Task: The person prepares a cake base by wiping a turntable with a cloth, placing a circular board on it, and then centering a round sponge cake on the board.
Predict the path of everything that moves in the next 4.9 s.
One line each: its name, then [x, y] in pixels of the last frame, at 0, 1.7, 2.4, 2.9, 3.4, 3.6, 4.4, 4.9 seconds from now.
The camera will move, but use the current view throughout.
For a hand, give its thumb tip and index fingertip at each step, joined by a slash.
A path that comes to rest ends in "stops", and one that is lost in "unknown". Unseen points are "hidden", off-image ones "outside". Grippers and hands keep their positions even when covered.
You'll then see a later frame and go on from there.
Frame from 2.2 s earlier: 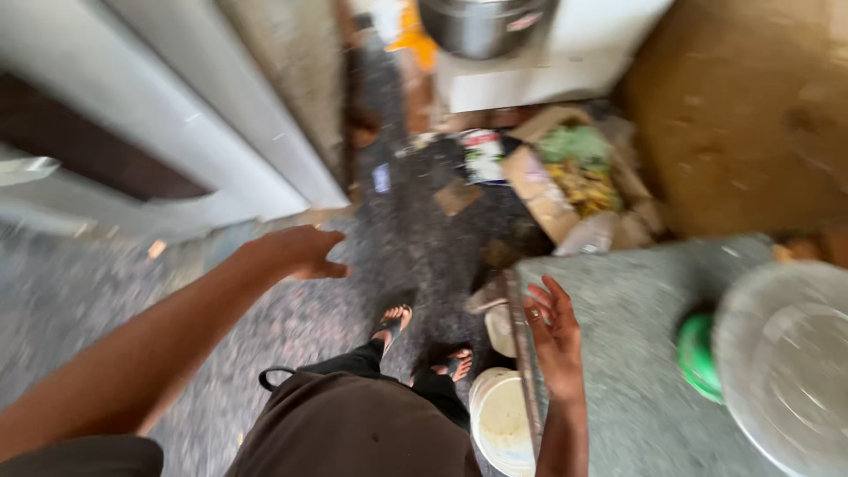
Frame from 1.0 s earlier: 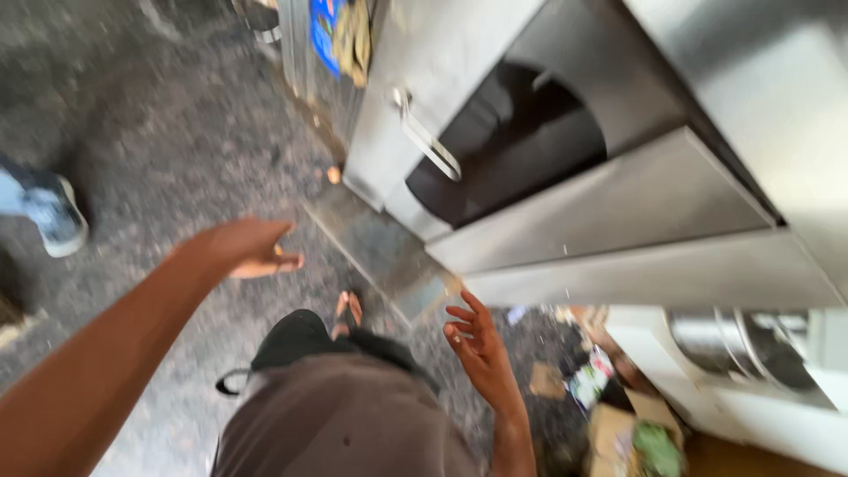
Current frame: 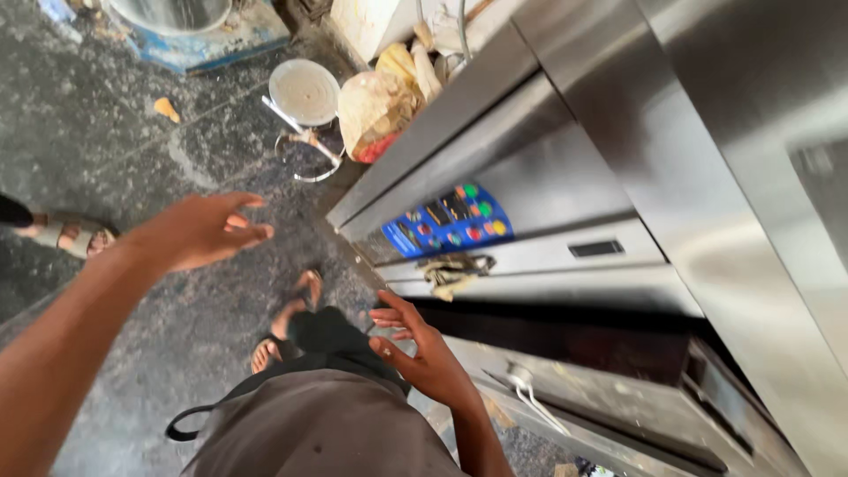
pink and navy striped cloth: hidden hidden [320, 109] [413, 316] outside outside outside outside
left hand: [270, 234]/[260, 202] outside [346, 36]/[378, 43] [449, 318]/[448, 317] outside outside outside outside
right hand: [375, 344]/[384, 292] outside [333, 194]/[333, 150] [432, 364]/[443, 333] outside outside outside outside

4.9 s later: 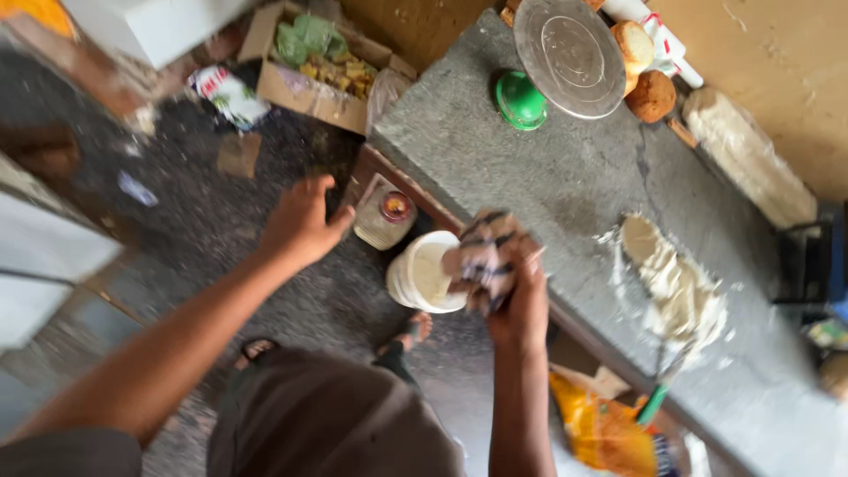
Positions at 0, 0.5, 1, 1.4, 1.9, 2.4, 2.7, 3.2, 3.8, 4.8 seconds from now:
pink and navy striped cloth: [485, 260] [627, 80] [553, 43] [589, 24] [597, 35] [580, 32] [612, 71] [606, 85] [597, 98] hidden
metal cake turntable with green base: [570, 56] [570, 56] [566, 44] [587, 59] [579, 70] [580, 60] [577, 62] [579, 73] stops
left hand: [349, 208]/[325, 177] [417, 154]/[401, 121] [447, 97]/[436, 83] [451, 94]/[435, 81] stops
right hand: [519, 246]/[494, 233] [644, 56]/[637, 50] [549, 37]/[559, 21] [584, 15]/[598, 12] [591, 19]/[605, 19] [577, 20]/[588, 8] [611, 59]/[622, 57] [614, 71]/[617, 67] [598, 81]/[606, 72] unknown

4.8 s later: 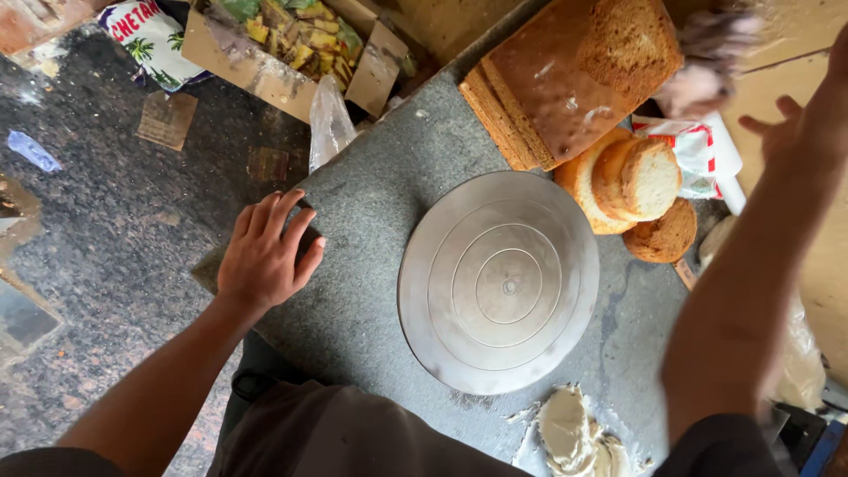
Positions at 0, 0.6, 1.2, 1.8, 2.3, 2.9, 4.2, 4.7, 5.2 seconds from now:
metal cake turntable with green base: [500, 282] [500, 282] [485, 288] [487, 299] [482, 294] [482, 296] [479, 335] stops
large round sponge cake: [586, 186] [586, 186] [586, 186] [586, 186] [586, 186] [614, 197] outside outside outside
small pale-topped sponge cake: [639, 178] [639, 178] [639, 178] [644, 179] [644, 309] [629, 313] stops
left hand: [320, 241]/[306, 212] [331, 233]/[315, 209] [478, 200]/[464, 167] [494, 208]/[478, 176] [491, 209]/[474, 173] [489, 214]/[469, 155] [553, 292]/[526, 211] [328, 452]/[386, 310] outside/[12, 215]

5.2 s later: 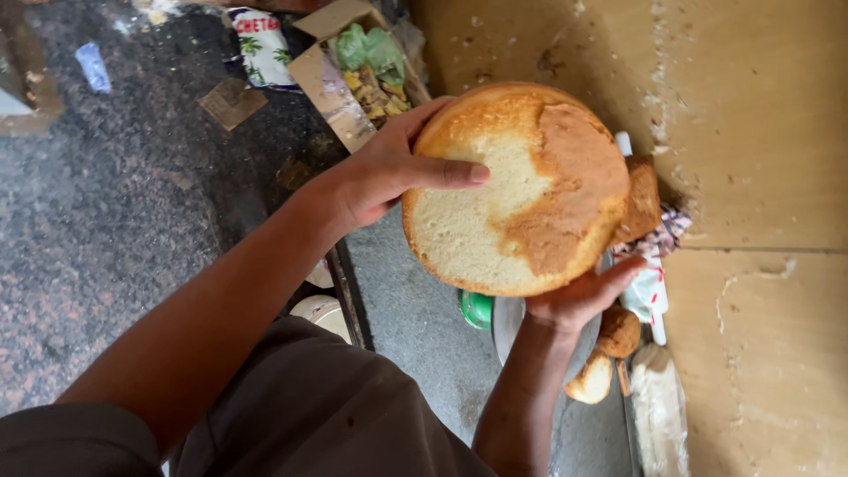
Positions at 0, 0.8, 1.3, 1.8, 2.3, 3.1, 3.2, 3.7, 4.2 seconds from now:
metal cake turntable with green base: [517, 331] [517, 331] [517, 331] [517, 331] [517, 331] [517, 331] [517, 331] [508, 312] [521, 294]
large round sponge cake: [514, 188] [539, 253] [472, 276] [447, 239] [462, 257] [580, 321] [574, 314] [572, 310] [567, 305]
left hand: [482, 187]/[483, 118] [625, 349]/[592, 243] [544, 272]/[505, 211] [456, 170]/[441, 175] [403, 168]/[398, 186] [604, 313]/[571, 273] [597, 311]/[563, 269] [534, 336]/[577, 233] [523, 345]/[563, 247]
right hand: [640, 260]/[592, 192] [582, 280]/[558, 225] [539, 268]/[504, 216] [505, 250]/[469, 205] [525, 255]/[488, 207] [694, 463]/[659, 427] [675, 453]/[645, 425] [636, 377]/[619, 354] [632, 372]/[606, 347]

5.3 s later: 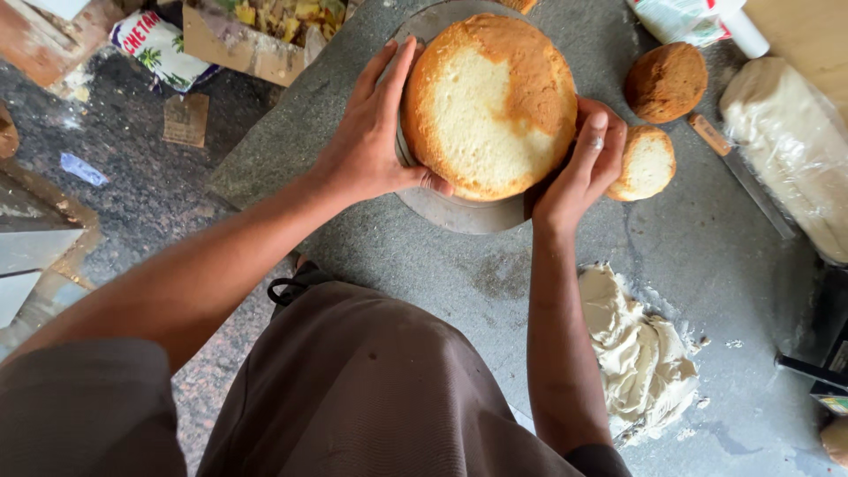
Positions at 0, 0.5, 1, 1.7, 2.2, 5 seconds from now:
metal cake turntable with green base: [474, 133] [467, 125] [475, 146] [474, 168] [481, 164] hidden
large round sponge cake: [490, 107] [488, 111] [490, 137] [497, 160] [514, 145] hidden
left hand: [451, 200]/[404, 46] [395, 29]/outside [397, 61]/[407, 88] [476, 107]/[458, 74] [476, 115]/[459, 73] unknown
right hand: [602, 119]/[579, 108] [610, 125]/[588, 108] [658, 148]/[609, 124] [653, 200]/[593, 169] [606, 167]/[583, 159] outside/[644, 475]

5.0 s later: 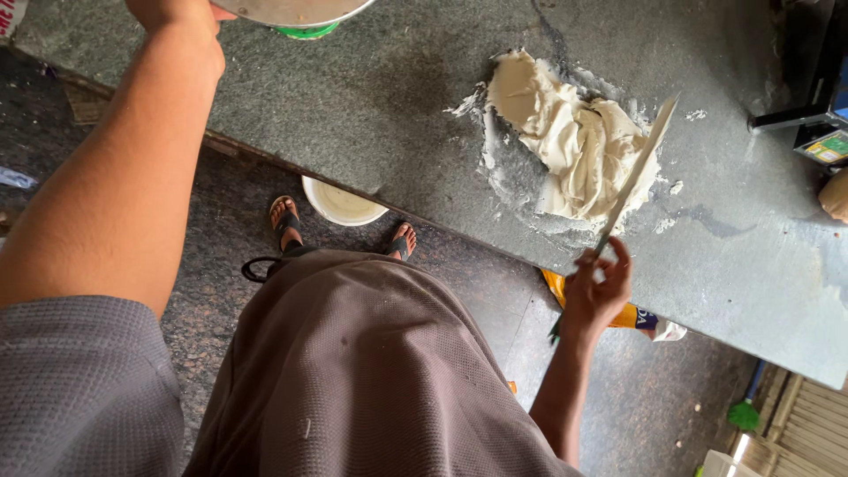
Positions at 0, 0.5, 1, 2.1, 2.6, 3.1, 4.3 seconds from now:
metal cake turntable with green base: hidden hidden outside hidden [292, 0] [292, 9] [303, 2]
green-handled icing spatula: [613, 219] [513, 207] [485, 198] [524, 223] [515, 232] [614, 253] [539, 235]
right hand: [591, 251]/[608, 238] [513, 216]/[527, 196] [490, 213]/[495, 190] [517, 249]/[532, 235] [523, 256]/[523, 231] [611, 297]/[629, 270] [530, 261]/[550, 242]

